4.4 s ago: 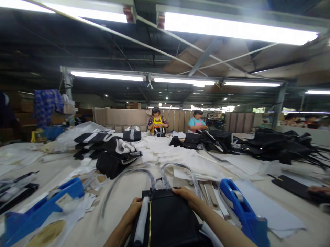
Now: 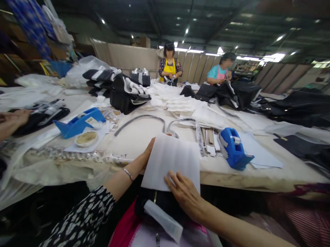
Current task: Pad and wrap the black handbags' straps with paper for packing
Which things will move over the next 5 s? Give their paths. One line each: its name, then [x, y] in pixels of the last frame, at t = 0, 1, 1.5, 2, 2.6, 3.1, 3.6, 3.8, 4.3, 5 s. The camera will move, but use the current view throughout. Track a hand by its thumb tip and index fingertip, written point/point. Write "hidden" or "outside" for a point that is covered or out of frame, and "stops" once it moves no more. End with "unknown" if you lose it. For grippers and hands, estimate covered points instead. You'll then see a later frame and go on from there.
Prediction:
black handbag: [165, 202] [171, 184] [175, 185] [175, 189] [176, 188] [174, 186] [174, 185] [174, 182] [176, 164] [173, 188]
white padding sheet: [173, 163] [174, 179] [176, 177] [177, 179] [178, 185] [175, 182] [174, 181] [174, 179] [175, 163] [174, 186]
left hand: [163, 139]/[168, 138] [162, 146]/[169, 139] [155, 173]/[147, 168] [152, 190]/[148, 184] [150, 181]/[152, 161] [165, 167]/[167, 154] [161, 164]/[165, 154] [158, 159]/[154, 147] unknown
right hand: [178, 185]/[165, 177] [166, 183]/[160, 165] [170, 182]/[162, 164] [170, 188]/[161, 172] [169, 193]/[159, 179] [172, 177]/[165, 170] [187, 159]/[192, 146] [186, 157]/[188, 147] [187, 163]/[191, 154] [174, 170]/[172, 156]

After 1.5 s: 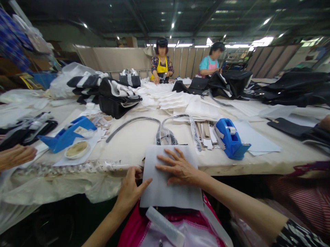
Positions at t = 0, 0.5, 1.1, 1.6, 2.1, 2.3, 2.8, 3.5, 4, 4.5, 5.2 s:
black handbag: [171, 185] [172, 190] [173, 189] [170, 187] [170, 186] [169, 183] [170, 164] [169, 189] [173, 181] stops
white padding sheet: [171, 177] [172, 180] [173, 186] [170, 183] [169, 182] [168, 180] [168, 163] [169, 187] [172, 180] stops
plastic-wrapped black strap: [185, 116] [185, 116] [185, 116] [185, 116] [185, 116] [185, 116] [185, 116] [185, 116] [185, 116] [183, 115] [241, 84]
left hand: [151, 175]/[143, 172] [149, 194]/[145, 188] [146, 185]/[145, 164] [160, 168]/[161, 154] [156, 165]/[159, 155] [153, 160]/[148, 148] unknown
right hand: [168, 182]/[157, 166] [168, 189]/[156, 174] [168, 194]/[155, 181] [168, 177]/[161, 171] [183, 156]/[188, 142] [181, 155]/[183, 144] [182, 160]/[187, 150] [170, 170]/[166, 155] [185, 148]/[180, 143] [189, 122]/[191, 122] [297, 113]/[276, 97]

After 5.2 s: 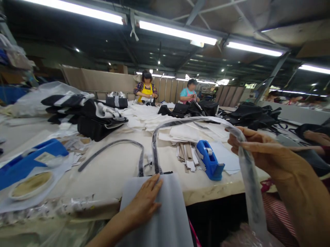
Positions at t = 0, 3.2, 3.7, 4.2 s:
plastic-wrapped black strap: [206, 119] hidden hidden [156, 150]

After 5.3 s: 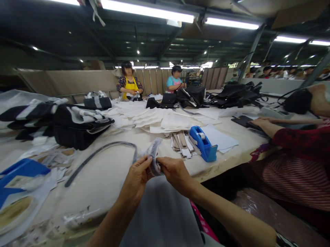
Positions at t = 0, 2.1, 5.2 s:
plastic-wrapped black strap: [154, 156] hidden [155, 186]

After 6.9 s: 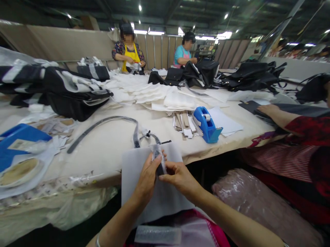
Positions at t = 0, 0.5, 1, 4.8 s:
narrow white foam sleeve: hidden hidden [212, 226] [165, 182]
left hand: [161, 155]/[162, 151] [158, 154]/[160, 152] [168, 173]/[169, 169] [164, 179]/[169, 177]
right hand: [159, 179]/[160, 177] [165, 178]/[165, 179] [168, 179]/[165, 181] [167, 192]/[168, 196]

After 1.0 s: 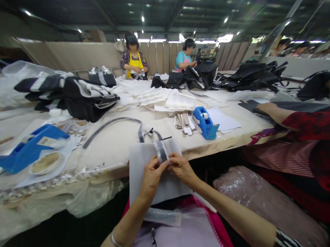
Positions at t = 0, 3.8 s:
narrow white foam sleeve: [205, 202] [165, 166]
right hand: [168, 166]/[166, 168] [167, 176]/[168, 180]

